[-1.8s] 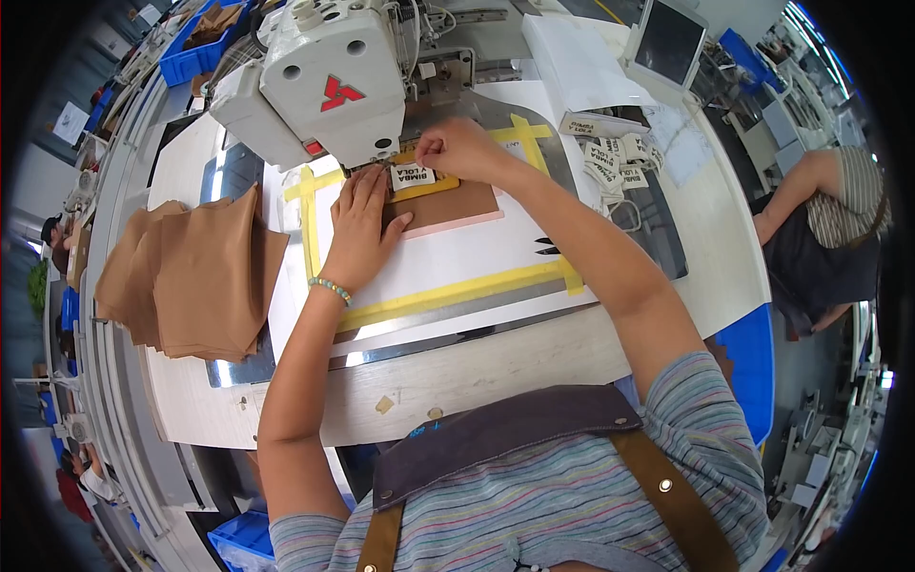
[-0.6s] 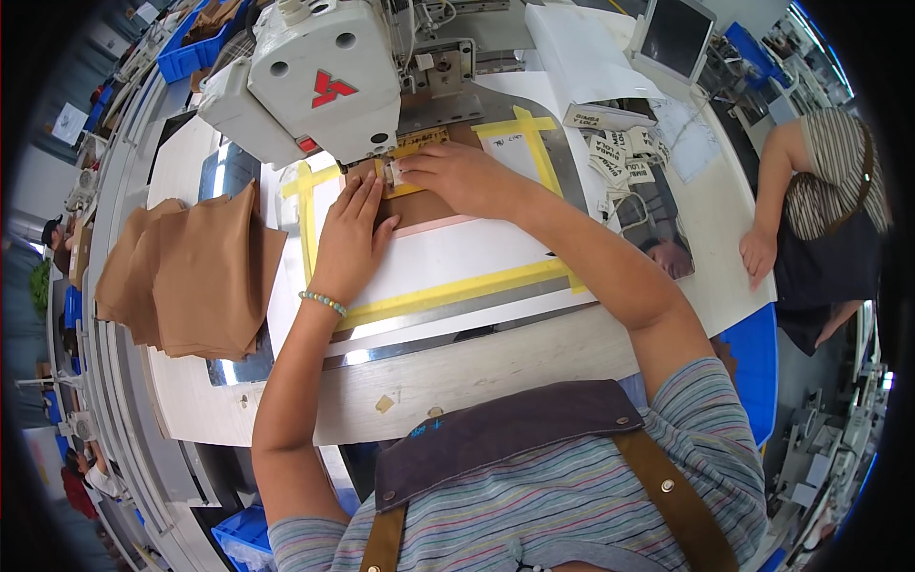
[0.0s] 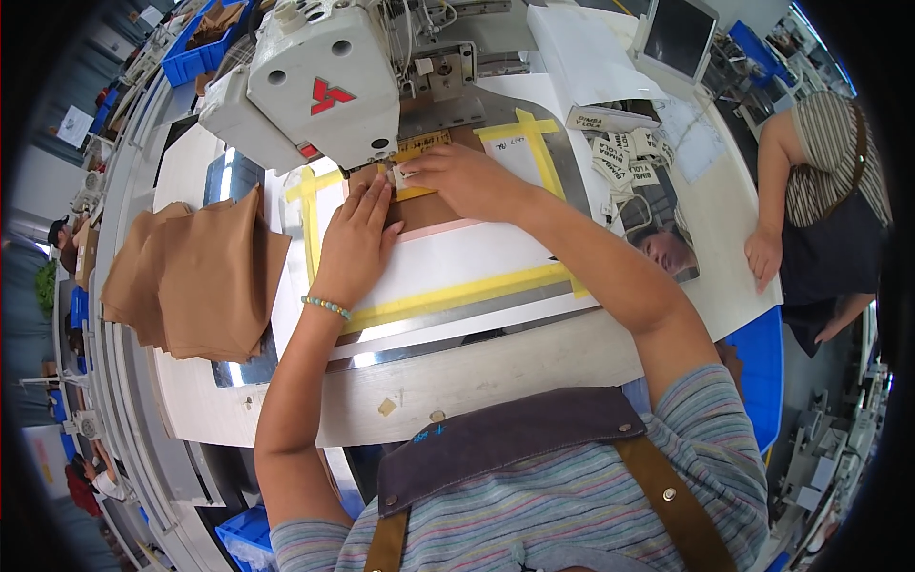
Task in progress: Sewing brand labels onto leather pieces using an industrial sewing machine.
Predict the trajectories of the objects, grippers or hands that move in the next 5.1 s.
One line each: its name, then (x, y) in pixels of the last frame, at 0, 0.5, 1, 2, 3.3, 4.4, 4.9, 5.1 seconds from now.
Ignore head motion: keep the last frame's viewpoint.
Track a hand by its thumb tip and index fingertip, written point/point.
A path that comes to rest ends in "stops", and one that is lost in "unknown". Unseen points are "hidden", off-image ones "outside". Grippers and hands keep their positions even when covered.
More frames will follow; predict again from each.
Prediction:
brown leather piece: (426, 210) (423, 210) (425, 198) (446, 178) (427, 195) (406, 194) (414, 202) (403, 205)
white brand label: (405, 176) (405, 178) (405, 164) (412, 155) (376, 173) (373, 167) (404, 168) (400, 174)
black thread snips: (553, 257) (553, 257) (556, 245) (561, 221) (518, 195) (536, 190) (438, 199) (459, 176)
left hand: (392, 224)/(386, 185) (383, 221)/(387, 187) (376, 213)/(385, 180) (384, 212)/(389, 177) (381, 212)/(389, 184) (336, 209)/(320, 184) (365, 206)/(353, 194) (344, 217)/(337, 203)
right hand: (434, 185)/(410, 179) (437, 186)/(413, 183) (430, 177)/(411, 174) (580, 228)/(574, 219) (522, 202)/(511, 191) (526, 192)/(509, 173) (456, 194)/(422, 177) (464, 180)/(432, 152)

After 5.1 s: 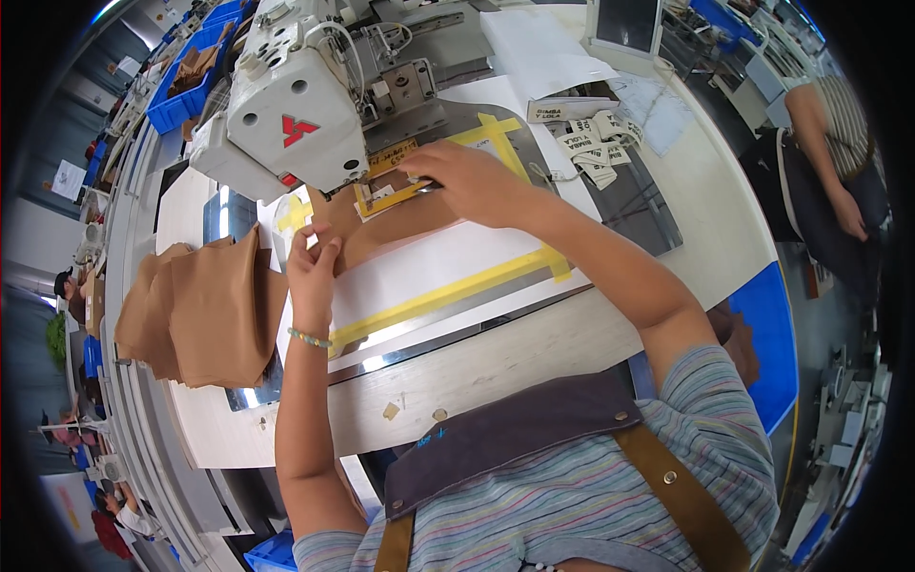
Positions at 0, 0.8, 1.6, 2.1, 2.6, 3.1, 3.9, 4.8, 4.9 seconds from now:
brown leather piece: (377, 217) (360, 231) (295, 334) (169, 496) (313, 489) (260, 476) hidden hidden hidden
white brand label: (380, 192) (393, 219) (295, 302) (162, 465) (332, 501) hidden hidden hidden hidden
brown leather piece: (220, 310) (220, 310) (220, 310) (220, 310) (220, 310) (220, 310) (231, 261) (325, 263) (321, 272)
black thread snips: (427, 184) (448, 178) (356, 235) (474, 178) (471, 186) hidden hidden (382, 266) (381, 276)
left hand: (331, 237)/(324, 226) (417, 241)/(422, 236) (291, 356)/(289, 346) (191, 499)/(165, 503) (334, 512)/(321, 511) (228, 421)/(209, 408) (209, 269)/(211, 263) (306, 276)/(305, 256) (275, 283)/(269, 261)
right hand: (435, 188)/(402, 166) (443, 188)/(440, 178) (359, 244)/(356, 231) (453, 191)/(452, 174) (452, 201)/(452, 189) (630, 488)/(509, 570) (424, 234)/(409, 254) (389, 251)/(382, 250) (390, 256)/(385, 255)

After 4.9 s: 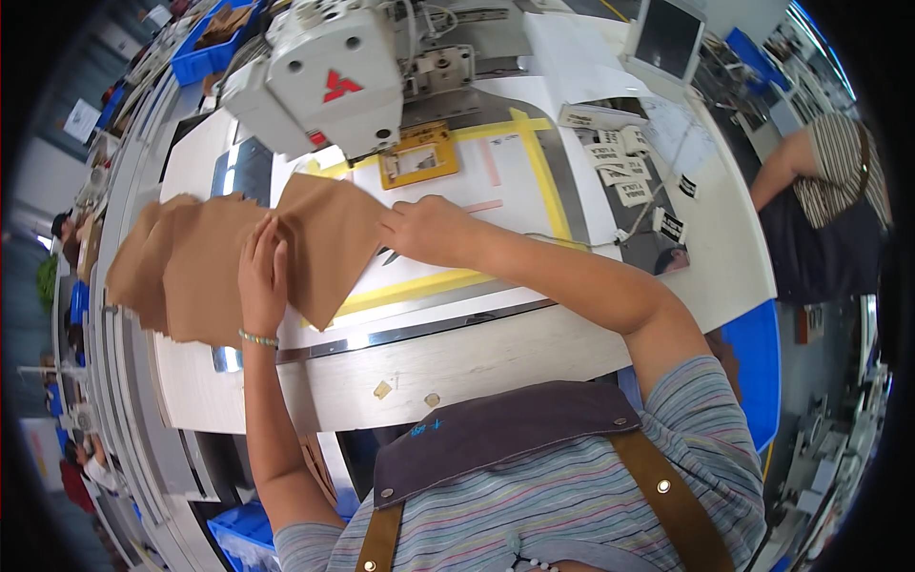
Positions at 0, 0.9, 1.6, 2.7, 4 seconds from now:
brown leather piece: (329, 243) (340, 218) (338, 224) (336, 217) (375, 184)
black thread snips: (389, 255) (401, 242) hidden (401, 242) (449, 220)
left hand: (280, 248)/(277, 225) (323, 301)/(327, 285) (319, 294)/(324, 278) (310, 300)/(309, 290) (341, 242)/(348, 230)
right hand: (401, 236)/(396, 234) (420, 230)/(420, 224) (630, 51)/(637, 58) (415, 226)/(411, 218) (464, 209)/(461, 205)

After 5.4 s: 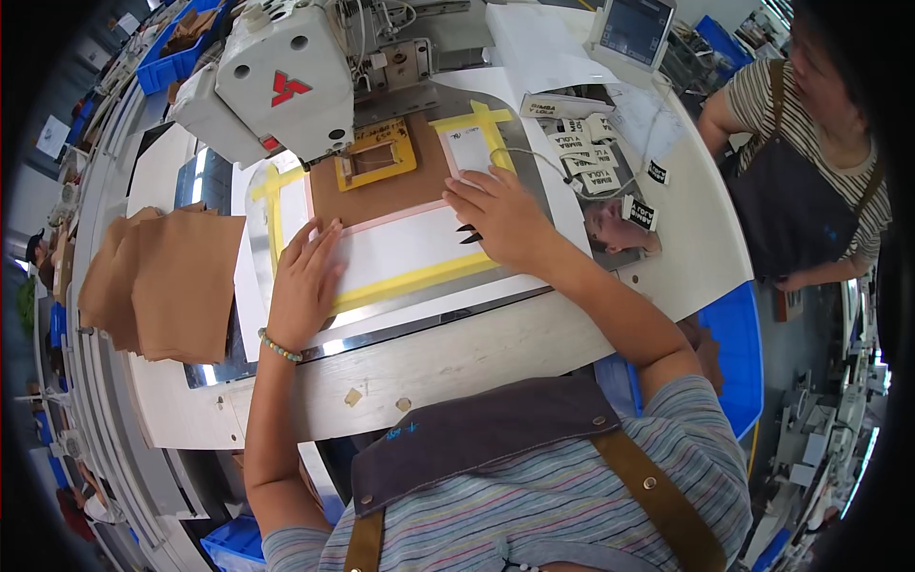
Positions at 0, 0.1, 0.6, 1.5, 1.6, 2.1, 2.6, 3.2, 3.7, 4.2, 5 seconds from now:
white brand label: (639, 213) (639, 213) (639, 213) (639, 213) (639, 213) (639, 213) (591, 177) (648, 179) (651, 158) (597, 126) (392, 291)
black thread snips: (470, 233) (473, 231) (478, 228) (472, 232) (471, 233) (461, 238) (664, 199) (678, 187) (671, 151) (666, 147) (462, 324)
left hand: (332, 265)/(338, 221) (330, 261)/(333, 217) (331, 261)/(325, 220) (325, 261)/(325, 223) (326, 259)/(325, 221) (317, 263)/(324, 227) (313, 259)/(320, 226) (307, 276)/(310, 239) (301, 294)/(302, 260) (341, 291)/(358, 264) (389, 299)/(393, 285)
right hand: (474, 218)/(450, 194) (471, 216)/(446, 190) (474, 221)/(450, 195) (472, 221)/(448, 194) (473, 219)/(447, 195) (468, 224)/(444, 204) (632, 181)/(609, 159) (659, 184)/(668, 185) (657, 156)/(659, 147) (647, 148)/(656, 130) (458, 306)/(437, 304)

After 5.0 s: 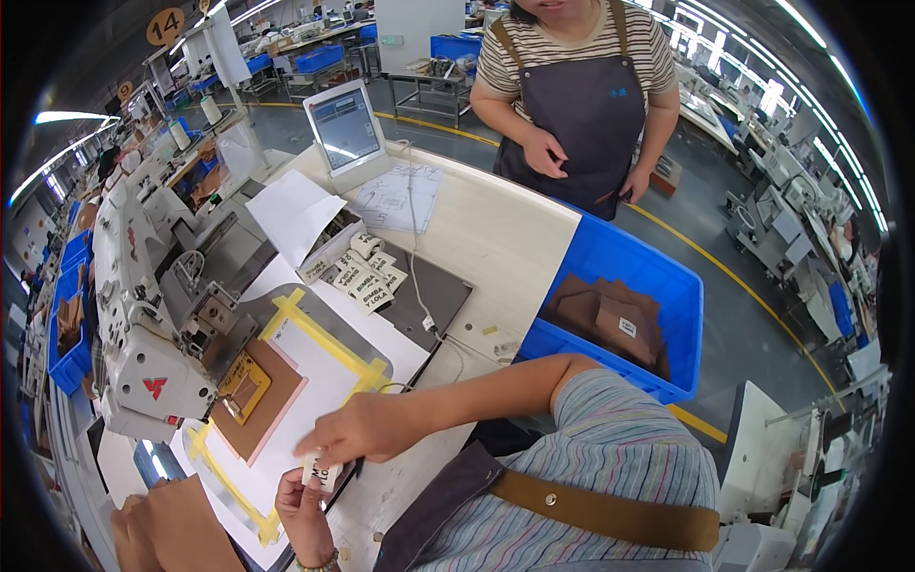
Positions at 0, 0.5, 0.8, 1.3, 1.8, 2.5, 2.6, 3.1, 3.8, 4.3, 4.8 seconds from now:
white brand label: (320, 470) (319, 479) (323, 467) (289, 409) (288, 380) (278, 351) (278, 338) (294, 370) (262, 374) (259, 384) (255, 383)
black thread snips: (357, 465) (325, 456) (325, 440) (271, 380) (280, 349) (287, 328) (287, 325) (281, 354) (242, 357) (233, 368) (282, 379)
left hand: (312, 478)/(309, 467) (312, 486)/(307, 480) (313, 480)/(311, 484) (264, 465)/(253, 445) (249, 415)/(241, 389) (259, 385)/(250, 385) (260, 382)/(249, 386) (237, 432)/(233, 435) (263, 427)/(250, 409) (263, 425)/(244, 403) (263, 424)/(244, 404)
right hand: (347, 455)/(328, 464) (330, 477)/(327, 464) (321, 461)/(314, 455) (275, 402)/(279, 400) (277, 373)/(280, 372) (279, 352)/(283, 350) (274, 347)/(280, 342) (283, 369)/(276, 362) (246, 377)/(246, 370) (247, 391)/(245, 378) (275, 373)/(264, 379)

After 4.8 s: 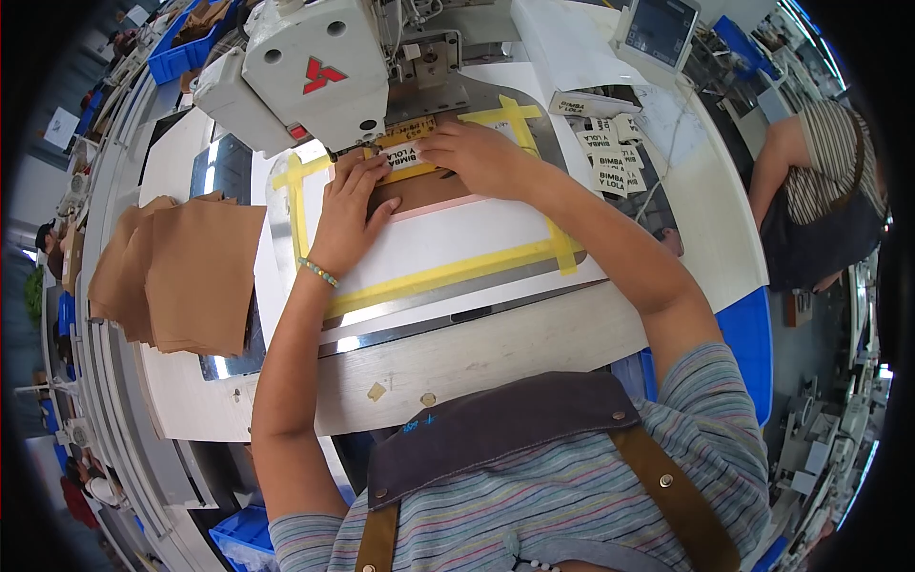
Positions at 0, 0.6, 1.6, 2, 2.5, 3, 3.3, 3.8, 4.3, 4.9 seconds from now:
brown leather piece: (417, 186) (412, 188) (412, 182) (410, 170) (429, 159) (402, 186) (403, 184) (404, 182) (399, 158) (383, 168)
white brand label: (402, 156) (389, 162) (391, 155) (392, 142) (400, 141) (366, 164) (366, 164) (365, 163) (355, 150) (364, 147)
black thread snips: (448, 173) (426, 182) (421, 174) (419, 157) (501, 131) (494, 142) (492, 144) (490, 146) (481, 149) (490, 144)
left hand: (391, 202)/(386, 169) (371, 205)/(365, 167) (372, 205)/(368, 170) (357, 201)/(357, 171) (369, 192)/(369, 161) (368, 203)/(372, 170) (365, 200)/(373, 170) (365, 196)/(373, 172) (356, 175)/(363, 159) (299, 189)/(291, 166)
right hand: (446, 163)/(427, 160) (434, 172)/(395, 168) (427, 162)/(396, 162) (425, 151)/(397, 149) (496, 134)/(479, 116) (490, 147)/(471, 129) (487, 150)/(468, 132) (491, 149)/(470, 128) (477, 151)/(464, 134) (488, 145)/(470, 116)

